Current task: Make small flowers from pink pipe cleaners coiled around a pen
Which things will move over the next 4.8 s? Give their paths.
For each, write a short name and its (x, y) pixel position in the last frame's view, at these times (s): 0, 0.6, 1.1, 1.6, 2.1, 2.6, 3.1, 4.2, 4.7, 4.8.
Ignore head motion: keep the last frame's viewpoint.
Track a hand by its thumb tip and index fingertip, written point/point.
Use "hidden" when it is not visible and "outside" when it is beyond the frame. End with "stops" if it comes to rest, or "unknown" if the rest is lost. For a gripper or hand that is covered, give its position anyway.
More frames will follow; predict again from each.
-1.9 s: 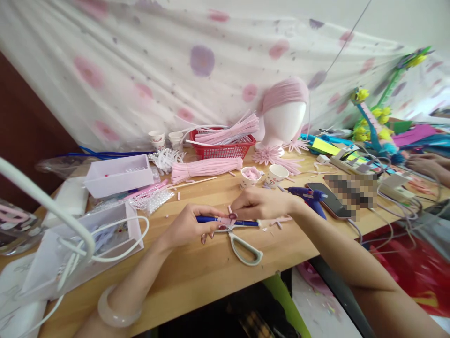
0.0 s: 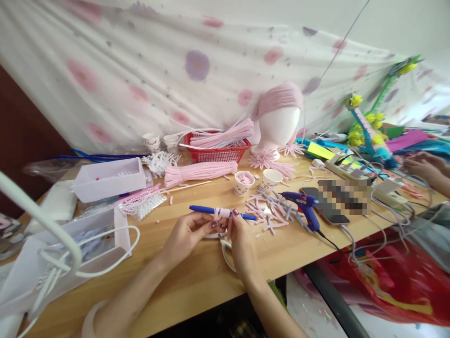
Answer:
blue pen: (223, 213) (224, 219) (233, 218) (203, 199) stops
pink pipe cleaner coil: (222, 215) (225, 221) (237, 218) (262, 207) (226, 229) (223, 238) (224, 235) (222, 229) (222, 224) (223, 222)
left hand: (223, 225)/(221, 224) (226, 231)/(215, 227) (221, 230)/(223, 235) (199, 207)/(199, 221) (226, 244)/(228, 215) (225, 248)/(231, 227) (222, 237)/(223, 238) (227, 231)/(224, 228) (220, 224)/(222, 222) (219, 225)/(223, 221)
right hand: (230, 210)/(223, 225) (231, 214)/(219, 221) (227, 218)/(228, 226) (255, 206)/(255, 214) (226, 224)/(220, 238) (224, 228)/(219, 247) (225, 228)/(223, 244) (227, 230)/(229, 236) (226, 225)/(227, 230) (225, 225)/(226, 230)

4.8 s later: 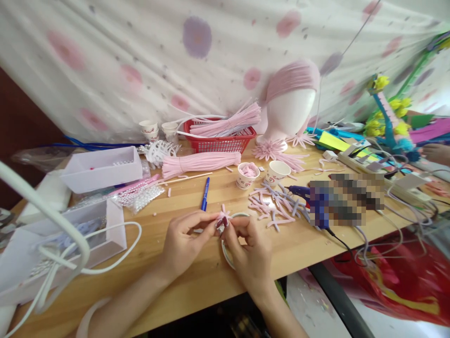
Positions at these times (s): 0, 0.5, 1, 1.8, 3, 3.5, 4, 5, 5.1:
pink pipe cleaner coil: (223, 220) (219, 218) (219, 219) (220, 222) (219, 223) (219, 223) (219, 228) (218, 231) (218, 234)
left hand: (218, 222)/(223, 218) (214, 222)/(216, 218) (213, 220)/(220, 215) (216, 225)/(216, 218) (218, 223)/(217, 218) (218, 225)/(217, 219) (218, 227)/(217, 224) (217, 237)/(212, 233) (219, 243)/(214, 240)
right hand: (225, 223)/(226, 228) (236, 222)/(233, 215) (226, 225)/(224, 228) unknown

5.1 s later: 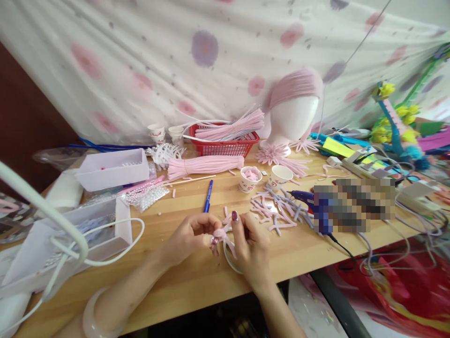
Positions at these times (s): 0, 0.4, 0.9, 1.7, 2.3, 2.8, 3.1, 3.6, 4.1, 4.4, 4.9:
pink pipe cleaner coil: (220, 234) (219, 230) (215, 231) (216, 222) (215, 229) (215, 228) (218, 226) (219, 226) (218, 227) (223, 229) (216, 234)
left hand: (220, 242)/(216, 239) (220, 237)/(218, 233) (215, 219)/(211, 224) (219, 220)/(213, 222) (216, 221)/(210, 226) (215, 221)/(209, 224) (221, 223)/(214, 228) (224, 224)/(217, 227) (223, 227)/(220, 229) (225, 227)/(221, 232) (221, 227)/(214, 239)
right hand: (232, 218)/(238, 237) (234, 218)/(239, 240) (222, 243)/(223, 262) (231, 226)/(217, 220) (218, 240)/(227, 262) (220, 233)/(220, 224) (228, 231)/(214, 224) (224, 235)/(221, 245) (225, 236)/(223, 245) (226, 228)/(230, 244) (226, 246)/(221, 257)

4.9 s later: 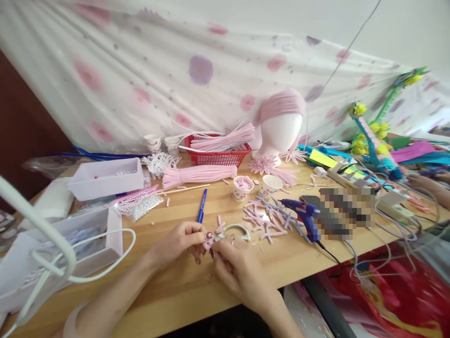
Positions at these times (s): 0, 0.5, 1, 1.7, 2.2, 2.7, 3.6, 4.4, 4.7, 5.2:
pink pipe cleaner coil: (209, 242) (218, 242) (220, 236) (218, 228) (218, 233) (218, 235) (218, 233) (218, 234) stops
left hand: (214, 235)/(207, 247) (215, 242)/(216, 246) (210, 234)/(219, 239) (211, 233)/(219, 232) (212, 234)/(221, 235) (214, 236)/(220, 238) (213, 240)/(219, 237) (214, 242)/(216, 243) (210, 239)/(217, 244) (213, 231)/(213, 236)
right hand: (219, 255)/(214, 266) (222, 242)/(225, 258) (228, 237)/(225, 230) (224, 241)/(213, 229) (225, 241)/(215, 228) (221, 239)/(216, 232) (224, 240)/(218, 226) (218, 237)/(210, 223) (218, 238)/(211, 217) (216, 238)/(210, 216)

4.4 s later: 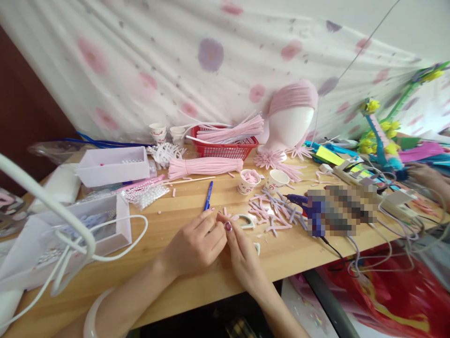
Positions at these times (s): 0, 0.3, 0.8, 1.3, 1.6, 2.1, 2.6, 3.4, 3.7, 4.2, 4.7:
left hand: (223, 233)/(224, 234) (219, 230)/(226, 235) (222, 222)/(222, 227) (217, 220)/(216, 231) (217, 222)/(217, 232) (223, 227)/(226, 228) (221, 226)/(224, 227) (224, 232)/(228, 232) (226, 227)/(223, 236) (229, 226)/(225, 239) (227, 221)/(224, 234)
right hand: (226, 229)/(217, 215) (226, 229)/(219, 208) (225, 229)/(218, 208) (225, 234)/(216, 213) (224, 233)/(209, 224) (227, 231)/(214, 217) (227, 231)/(214, 223) (230, 220)/(226, 237) (231, 224)/(227, 223) (232, 223)/(231, 219) (234, 234)/(231, 214)

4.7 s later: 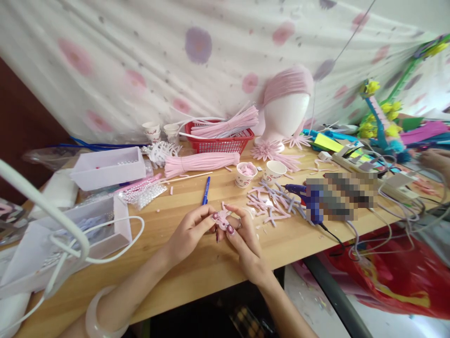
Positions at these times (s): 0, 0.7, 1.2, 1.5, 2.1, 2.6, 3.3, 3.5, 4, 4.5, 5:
pink pipe cleaner coil: (223, 221) (222, 223) (224, 221) (224, 225) (219, 219) (215, 220) (212, 218) (211, 217) (208, 213) (210, 213) (218, 210)
left hand: (222, 215)/(221, 228) (222, 216)/(220, 229) (223, 218)/(221, 233) (224, 219)/(222, 221) (222, 215)/(225, 217) (214, 217)/(223, 217) (212, 214)/(222, 219) (212, 215)/(216, 224) (207, 206)/(211, 215) (207, 205)/(212, 213) (209, 205)/(211, 206)
right hand: (230, 227)/(226, 208) (226, 233)/(221, 208) (228, 224)/(224, 209) (225, 226)/(223, 212) (220, 224)/(222, 219) (217, 222)/(217, 226) (222, 222)/(218, 227) (216, 225)/(213, 228) (215, 220)/(219, 235) (215, 216)/(216, 232) (220, 209)/(217, 222)

